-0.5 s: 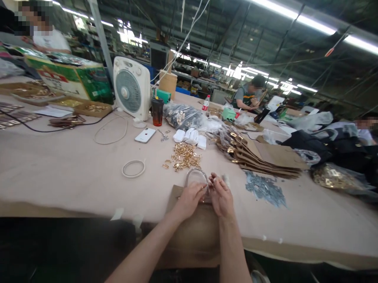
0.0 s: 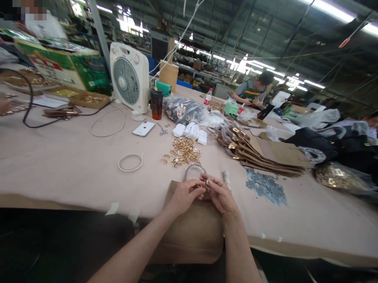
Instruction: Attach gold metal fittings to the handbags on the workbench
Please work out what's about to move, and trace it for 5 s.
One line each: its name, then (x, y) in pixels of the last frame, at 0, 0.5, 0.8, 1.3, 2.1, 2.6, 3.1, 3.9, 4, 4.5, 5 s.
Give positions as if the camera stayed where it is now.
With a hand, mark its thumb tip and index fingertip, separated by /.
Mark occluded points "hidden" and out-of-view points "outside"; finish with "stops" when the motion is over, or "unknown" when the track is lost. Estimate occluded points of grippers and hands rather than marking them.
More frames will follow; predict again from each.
right hand: (209, 182)/(207, 181) (208, 183)/(208, 185) (207, 184)/(206, 185) (206, 185)/(205, 185) (206, 186)/(204, 186) (210, 183)/(207, 179) (204, 189)/(199, 185) (209, 187)/(203, 183) (207, 188)/(202, 185) (206, 184)/(203, 188) (210, 185)/(206, 181)

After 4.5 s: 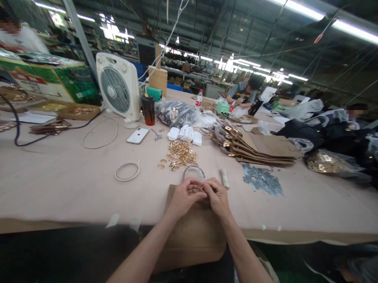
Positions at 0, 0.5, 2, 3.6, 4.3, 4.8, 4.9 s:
small gold metal fitting: (200, 186) (204, 184) (216, 201) (216, 193) (204, 194) stops
left hand: (207, 195)/(200, 185) (203, 186)/(203, 182) (200, 202)/(201, 198) unknown
right hand: (204, 183)/(202, 188) (208, 185)/(203, 181) (222, 198)/(220, 193) (214, 196)/(211, 191) (207, 198)/(205, 192) (205, 200)/(202, 192) (205, 200)/(201, 192)

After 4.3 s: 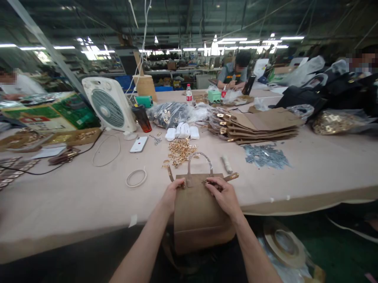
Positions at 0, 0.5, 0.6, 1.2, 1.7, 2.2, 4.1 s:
small gold metal fitting: (206, 182) (203, 183) (203, 183) (202, 183) (202, 183) (201, 183) (207, 193)
left hand: (186, 180)/(194, 182) (185, 181)/(195, 182) (185, 181)/(195, 182) (185, 182)/(193, 183) (185, 182)/(193, 183) (186, 182)/(194, 185) (188, 193)/(189, 192)
right hand: (208, 185)/(206, 181) (207, 187)/(203, 181) (207, 187)/(202, 181) (206, 187)/(200, 180) (207, 187)/(200, 180) (209, 188)/(200, 180) (189, 218)/(189, 195)

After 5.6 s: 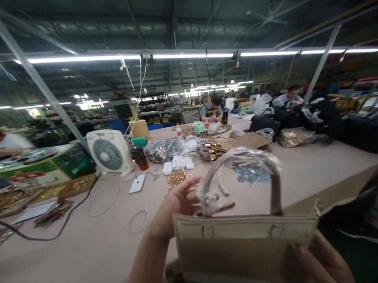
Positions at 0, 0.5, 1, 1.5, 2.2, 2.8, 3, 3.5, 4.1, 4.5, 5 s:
tan handbag with handle: (245, 248) (219, 245) (209, 242) (206, 239) (208, 238) (207, 242) (207, 240) (208, 241) (209, 225) (204, 225) (206, 239)
left hand: (180, 196)/(201, 181) (188, 197)/(190, 195) (183, 198)/(184, 198) (187, 207)/(187, 208) (206, 219)/(204, 211) (200, 221)/(199, 215) (200, 221)/(201, 216) (201, 219)/(198, 214) (205, 214)/(208, 211) (210, 212)/(204, 205) (208, 216)/(202, 206)

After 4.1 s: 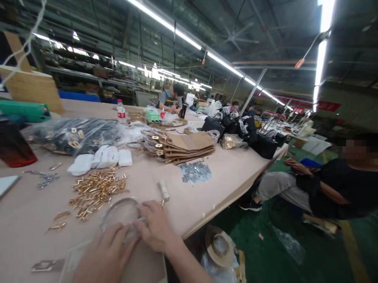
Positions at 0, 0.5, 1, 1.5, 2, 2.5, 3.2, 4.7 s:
tan handbag with handle: (127, 263) (120, 263) outside outside outside outside outside (116, 282)
small silver backing plate: hidden (195, 177) (189, 180) (109, 247) (108, 248) (106, 253) (110, 249) (115, 246)
left hand: (125, 244)/(133, 236) (135, 238)/(129, 226) (129, 247)/(123, 231) (127, 253)/(121, 234) (127, 251)/(118, 237) (125, 251)/(120, 232) (123, 251)/(113, 240) (127, 246)/(121, 228)
right hand: (133, 225)/(135, 208) (195, 178)/(195, 178) (190, 182)/(192, 181) (112, 244)/(112, 245) (113, 244)/(110, 247) (115, 250)/(106, 256) (120, 240)/(114, 241) (192, 184)/(192, 181)

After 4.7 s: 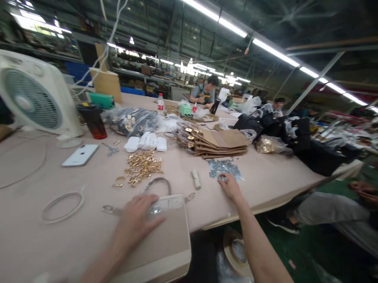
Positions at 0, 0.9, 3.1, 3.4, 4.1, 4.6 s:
tan handbag with handle: (155, 237) (155, 240) (158, 240) (153, 244) (142, 247) (142, 249)
small silver backing plate: (223, 179) (186, 199) (179, 206) stops
left hand: (163, 214)/(160, 199) (184, 209)/(179, 206) (176, 221)/(174, 201) (147, 224)/(140, 207) (132, 220)/(133, 217) (137, 227)/(134, 210)
right hand: (220, 180)/(220, 177) (186, 195)/(186, 193) unknown

